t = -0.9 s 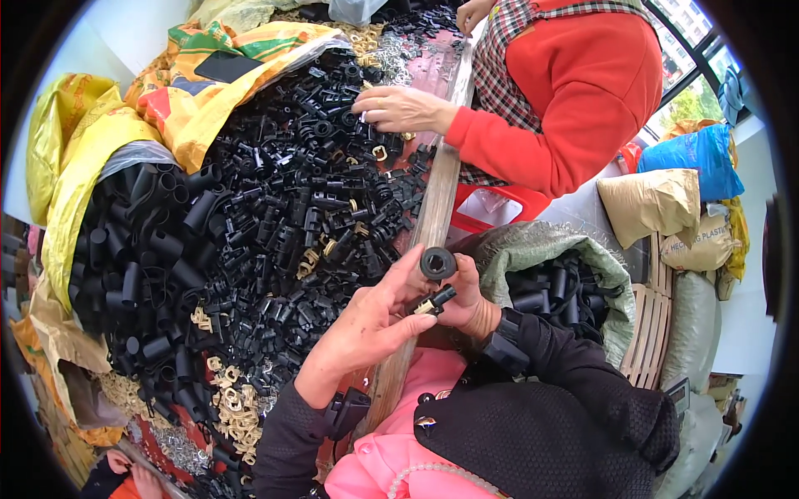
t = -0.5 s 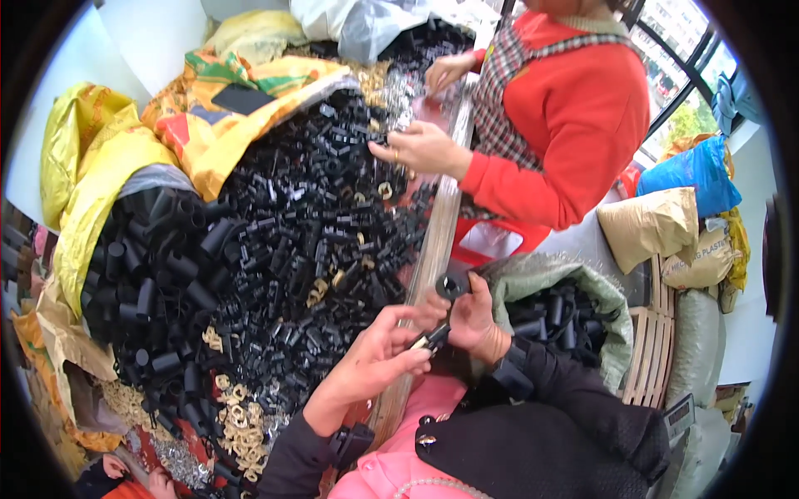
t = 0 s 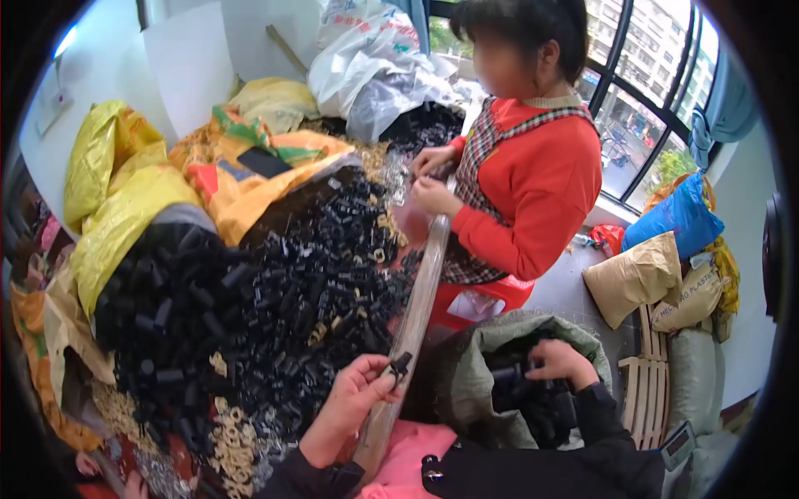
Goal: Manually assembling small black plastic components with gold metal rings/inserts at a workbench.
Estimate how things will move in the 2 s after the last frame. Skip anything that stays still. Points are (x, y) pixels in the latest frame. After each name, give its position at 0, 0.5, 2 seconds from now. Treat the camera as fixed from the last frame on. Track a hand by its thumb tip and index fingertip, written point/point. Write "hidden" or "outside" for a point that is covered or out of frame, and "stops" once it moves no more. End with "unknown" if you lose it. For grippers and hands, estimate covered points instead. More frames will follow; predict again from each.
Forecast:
small black plastic stem with gold ring: (397, 368) (326, 427) (301, 456)
left hand: (391, 377)/(393, 362) (321, 431)/(324, 416) (297, 462)/(298, 447)
right hand: (528, 372)/(526, 360) (339, 436)/(320, 416) (294, 386)/(283, 373)

